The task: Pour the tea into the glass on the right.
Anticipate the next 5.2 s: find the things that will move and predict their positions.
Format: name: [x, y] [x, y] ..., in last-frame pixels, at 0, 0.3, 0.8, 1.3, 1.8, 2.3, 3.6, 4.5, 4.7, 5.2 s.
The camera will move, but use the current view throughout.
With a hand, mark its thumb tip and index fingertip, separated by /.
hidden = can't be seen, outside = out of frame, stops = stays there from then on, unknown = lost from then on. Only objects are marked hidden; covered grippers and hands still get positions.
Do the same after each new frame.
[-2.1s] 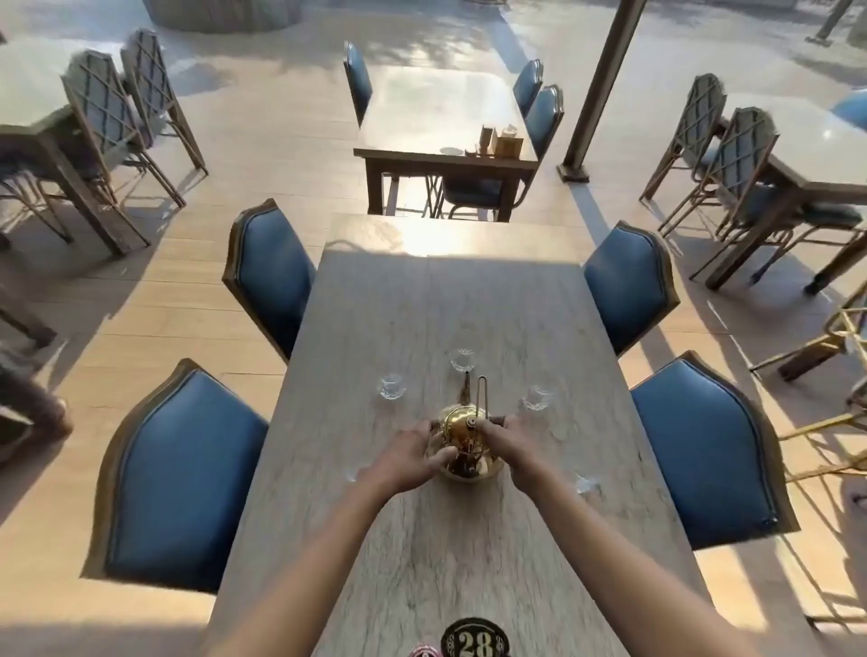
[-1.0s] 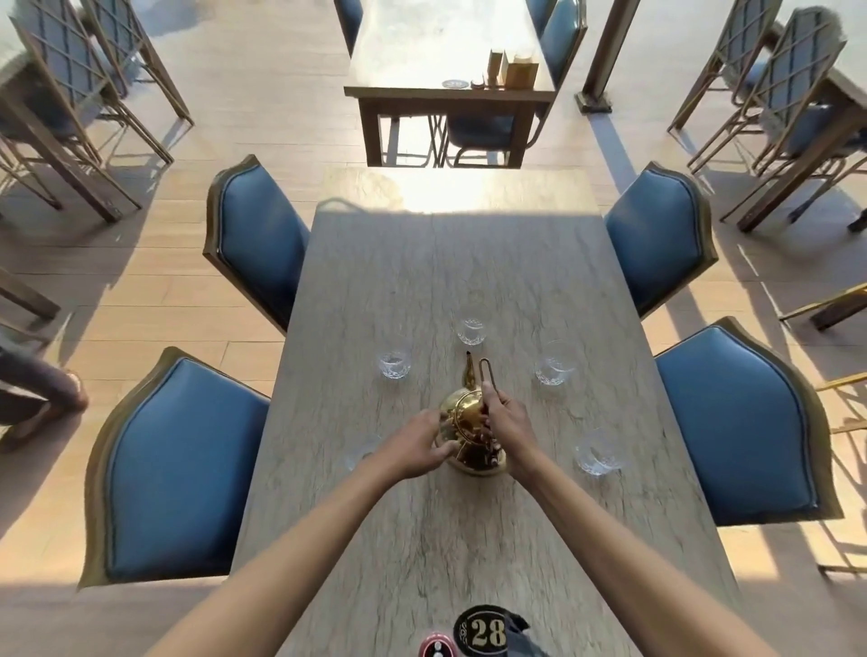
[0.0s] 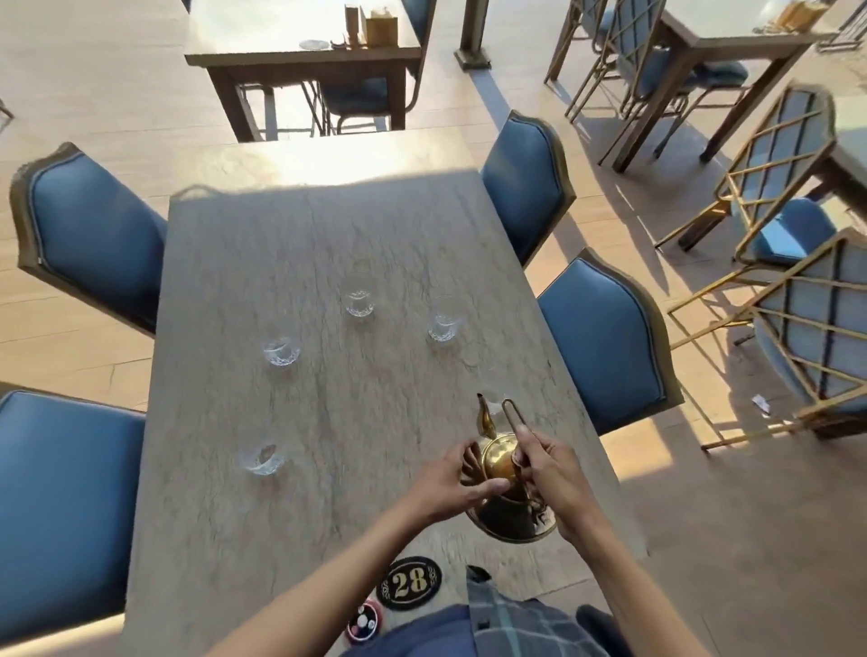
gold metal teapot: [507, 485] [539, 480] [558, 467] [562, 469] stops
left hand: [506, 483]/[483, 441] [531, 478]/[509, 442] [559, 456]/[528, 441] [555, 457]/[532, 449] [549, 458]/[533, 443] [551, 458]/[532, 444] [553, 457]/[537, 441] [556, 456]/[543, 444] stops
right hand: [522, 426]/[518, 461] [548, 419]/[544, 453] [553, 400]/[556, 435] [550, 395]/[552, 429] stops

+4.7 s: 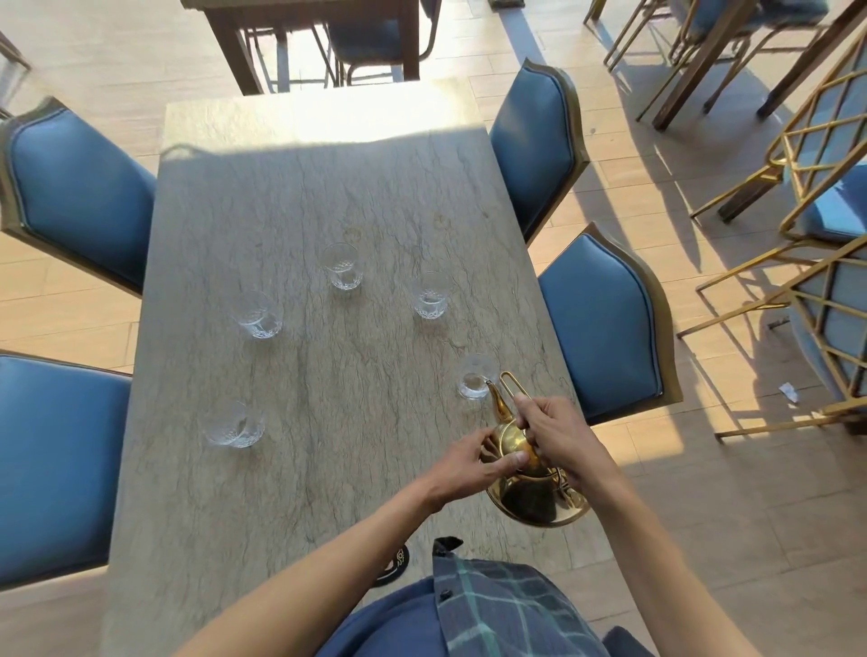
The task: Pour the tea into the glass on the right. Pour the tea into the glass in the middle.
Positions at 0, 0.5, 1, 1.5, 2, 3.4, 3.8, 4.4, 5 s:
gold metal teapot: [528, 471] [530, 473] [513, 463] [482, 415] [451, 356] [464, 351] stops
left hand: [526, 454]/[516, 439] [526, 455]/[515, 440] [513, 454]/[499, 431] [469, 396]/[460, 375] [442, 328]/[432, 321] [451, 325]/[440, 321] [453, 326]/[442, 322] [454, 330]/[445, 327] [453, 322]/[446, 323]
right hand: [517, 391]/[514, 428] [517, 391]/[515, 428] [517, 398]/[515, 433] [486, 338]/[479, 367] [444, 272]/[435, 295] [448, 264]/[440, 287] stops

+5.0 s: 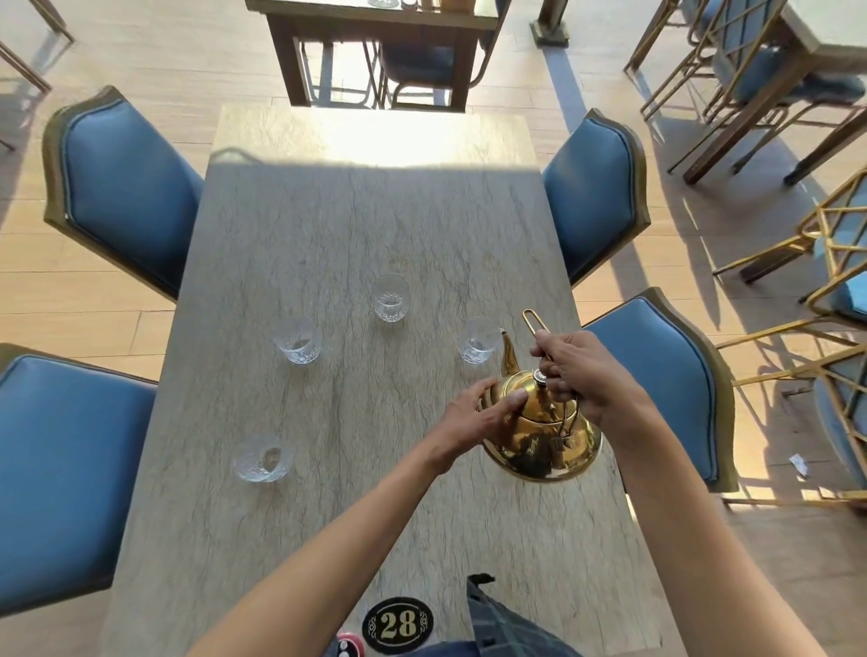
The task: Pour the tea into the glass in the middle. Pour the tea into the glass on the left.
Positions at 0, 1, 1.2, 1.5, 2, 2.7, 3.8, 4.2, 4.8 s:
gold metal teapot: [539, 425] [539, 423] [541, 424] [542, 425] [530, 412] [448, 373] [411, 362] [415, 361] [422, 358]
left hand: [528, 391]/[504, 379] [528, 388]/[501, 377] [530, 388]/[506, 379] [532, 386]/[506, 379] [522, 384]/[501, 371] [437, 347]/[419, 330] [397, 330]/[398, 345] [400, 331]/[405, 340] [405, 322]/[408, 330]
right hand: [537, 330]/[526, 354] [536, 328]/[523, 350] [536, 329]/[526, 352] [536, 329]/[525, 353] [536, 325]/[526, 352] [447, 302]/[441, 315] [396, 280]/[388, 295] [401, 277]/[393, 294] [404, 270]/[395, 287]

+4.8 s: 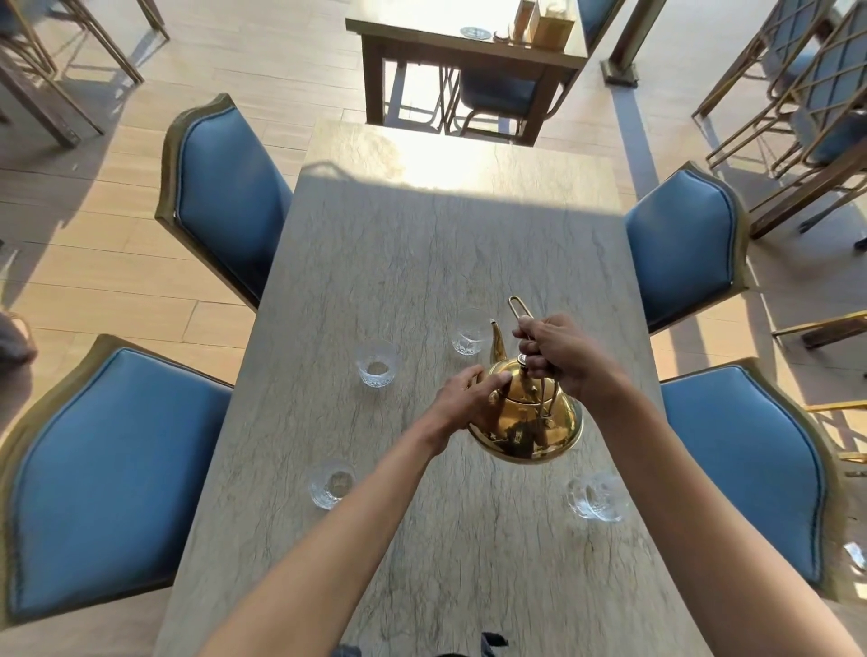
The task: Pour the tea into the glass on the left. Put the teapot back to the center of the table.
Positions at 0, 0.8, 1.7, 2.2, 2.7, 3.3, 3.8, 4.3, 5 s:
gold metal teapot: [524, 409] [527, 410] [527, 411] [527, 410] [528, 409] [528, 410] [523, 408] [507, 397] [433, 451]
left hand: [508, 368]/[499, 373] [513, 367]/[497, 369] [510, 372]/[507, 383] [511, 368]/[507, 381] [508, 368]/[505, 380] [510, 369]/[506, 384] [504, 370]/[497, 385] [505, 369]/[477, 352] [412, 414]/[412, 405]
right hand: [521, 318]/[513, 335] [521, 316]/[514, 335] [517, 320]/[509, 338] [518, 314]/[511, 334] [518, 315]/[510, 335] [517, 314]/[511, 334] [517, 318]/[510, 335] [516, 332]/[513, 344] [401, 366]/[400, 387]

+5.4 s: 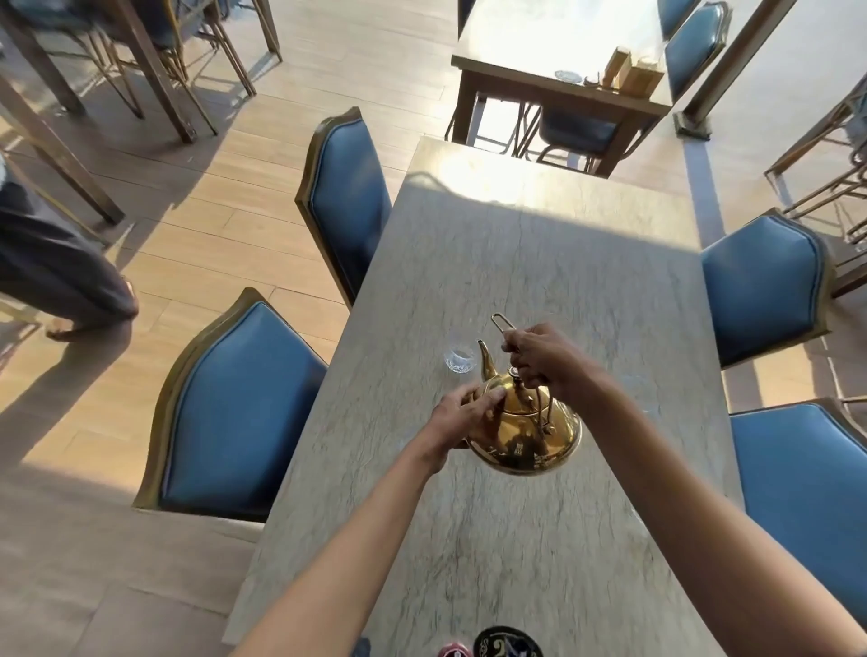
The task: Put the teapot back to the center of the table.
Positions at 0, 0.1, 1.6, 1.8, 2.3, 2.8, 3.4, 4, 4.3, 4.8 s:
left hand: [505, 385]/[499, 391] [503, 384]/[500, 394] [507, 382]/[510, 395] [508, 383]/[510, 395] [511, 386]/[512, 398] [510, 385]/[510, 400] [512, 384]/[514, 399] [514, 386]/[513, 403] stops

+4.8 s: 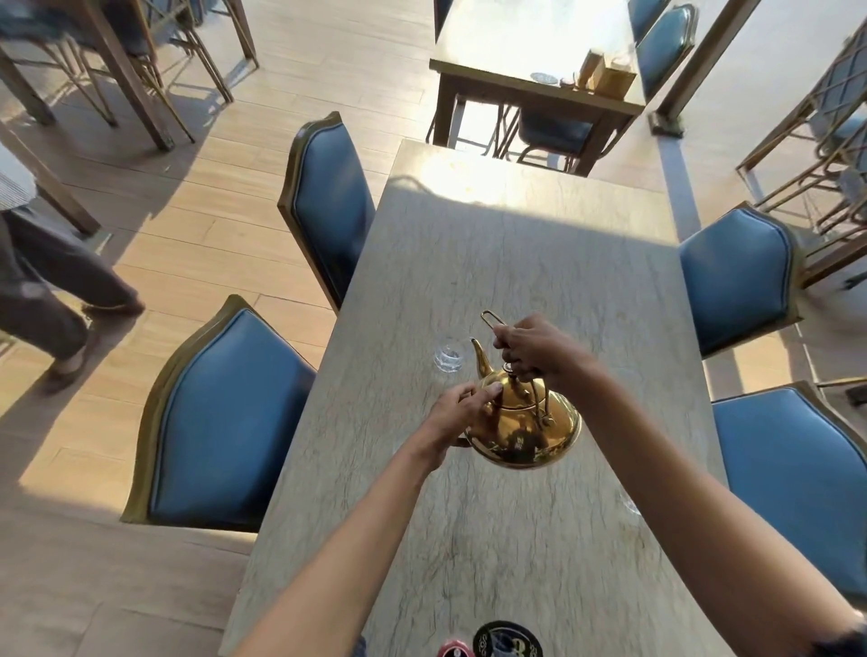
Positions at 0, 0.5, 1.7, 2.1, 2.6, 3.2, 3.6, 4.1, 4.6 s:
gold metal teapot: [520, 419] [515, 412] [498, 511] [496, 552] [505, 561] stops
left hand: [496, 381]/[496, 402] [498, 378]/[488, 396] [478, 476]/[463, 456] [472, 511]/[462, 498] [475, 517]/[473, 509] [476, 517]/[475, 514] [476, 515]/[476, 512] [480, 517]/[477, 516] [478, 517]/[481, 522]
right hand: [494, 329]/[494, 347] [494, 327]/[493, 349] [478, 429]/[483, 460] [458, 463]/[461, 493] [458, 469]/[462, 496] stops

